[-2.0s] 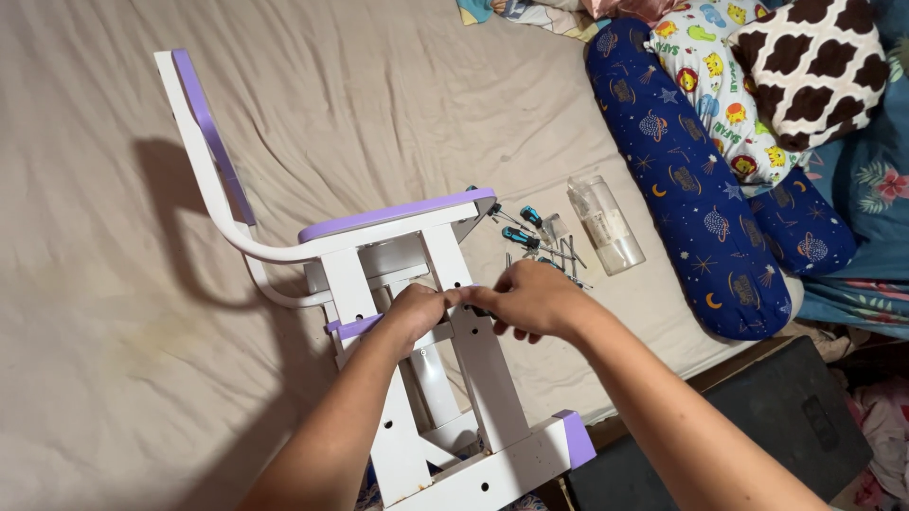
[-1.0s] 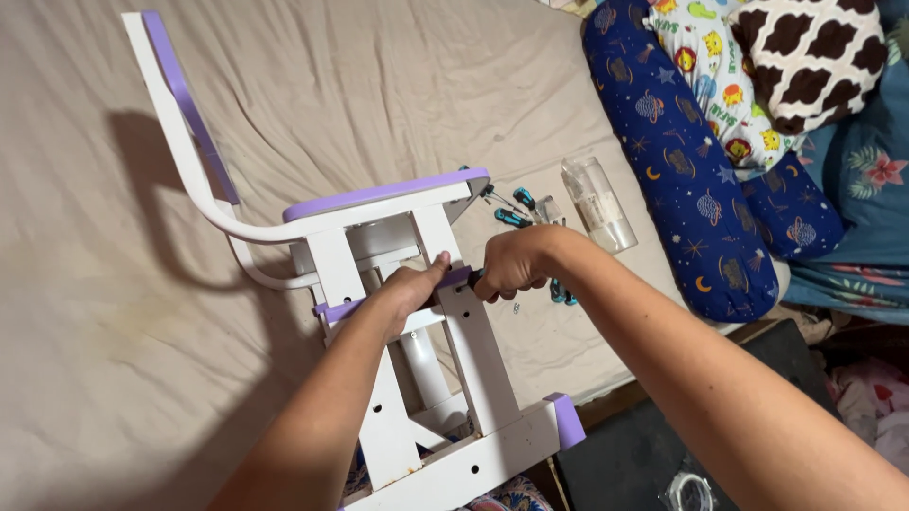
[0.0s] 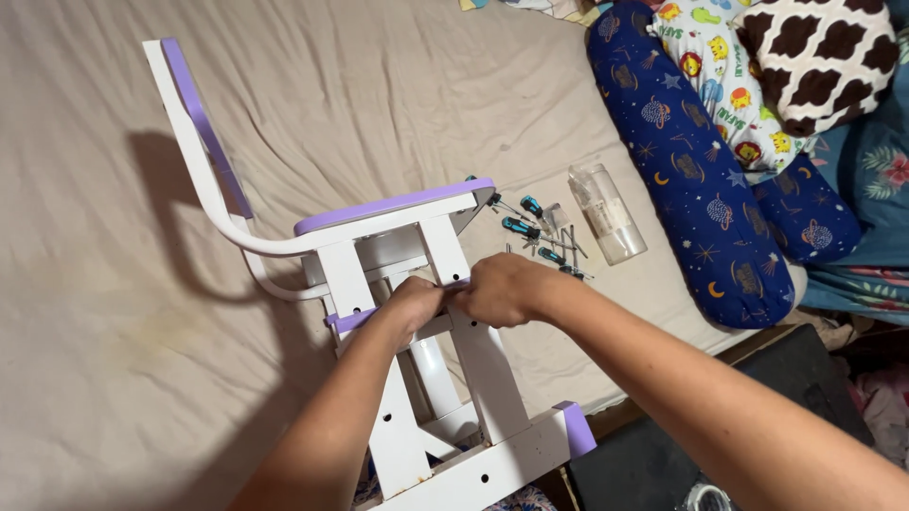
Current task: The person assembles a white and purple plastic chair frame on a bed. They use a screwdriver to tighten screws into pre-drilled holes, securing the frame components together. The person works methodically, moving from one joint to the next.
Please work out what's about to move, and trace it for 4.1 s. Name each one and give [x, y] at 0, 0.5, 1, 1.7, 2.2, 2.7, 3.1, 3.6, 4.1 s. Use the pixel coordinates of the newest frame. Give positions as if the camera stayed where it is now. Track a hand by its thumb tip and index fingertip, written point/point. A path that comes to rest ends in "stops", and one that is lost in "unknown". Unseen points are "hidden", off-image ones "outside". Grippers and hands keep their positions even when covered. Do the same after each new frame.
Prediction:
right hand: [458, 300]/[497, 317] [489, 313]/[506, 319] [486, 309]/[488, 310] [478, 306]/[482, 320] [497, 311]/[516, 315] [503, 306]/[499, 306] [453, 283]/[487, 293] [492, 305]/[510, 323] [504, 300]/[502, 299]

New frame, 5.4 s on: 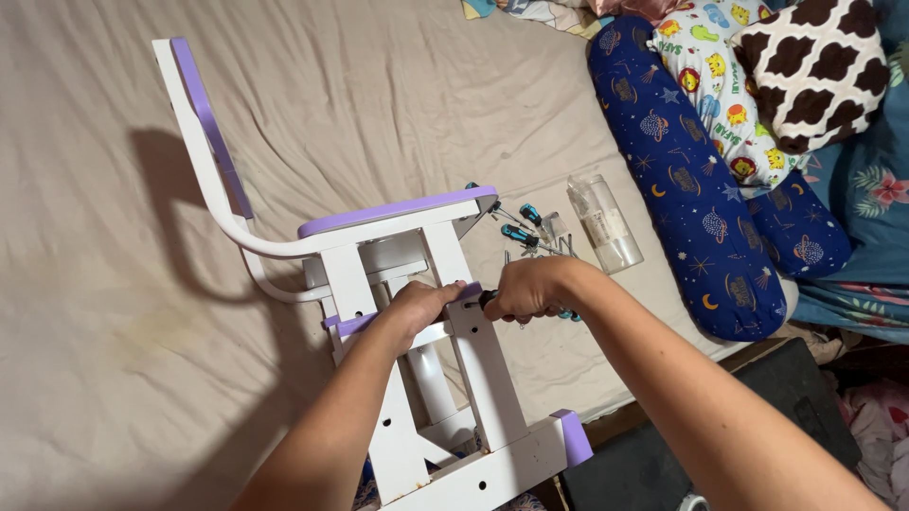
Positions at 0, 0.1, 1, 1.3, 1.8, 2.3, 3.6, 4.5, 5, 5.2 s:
right hand: [488, 319]/[517, 323] [491, 322]/[519, 324] [462, 292]/[497, 316] [475, 301]/[495, 320] [480, 317]/[513, 317] [500, 308]/[503, 307] [491, 311]/[507, 311] [478, 283]/[493, 307] [475, 295]/[477, 316] [472, 293]/[477, 315]

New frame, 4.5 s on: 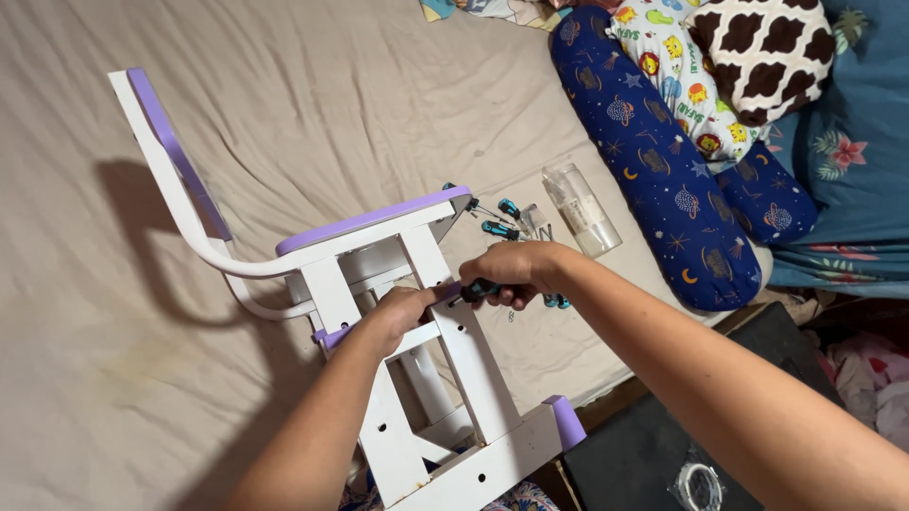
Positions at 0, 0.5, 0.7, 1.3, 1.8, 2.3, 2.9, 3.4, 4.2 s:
black and teal screwdriver: [480, 290] [481, 295] [479, 298] [456, 300] [459, 304] [462, 310] hidden hidden [465, 295]
left hand: [451, 289]/[445, 312] [437, 296]/[445, 306] [444, 287]/[448, 305] [451, 287]/[447, 313] [447, 294]/[447, 313] [438, 304]/[435, 317] [452, 296]/[446, 315] [446, 290]/[444, 309] [460, 289]/[442, 317]
right hand: [463, 283]/[479, 306] [461, 296]/[464, 316] [458, 294]/[464, 315] [462, 316]/[479, 322] [478, 301]/[475, 302] [423, 290]/[469, 317] [453, 307]/[469, 323] [469, 296]/[477, 300] [460, 317]/[497, 326]

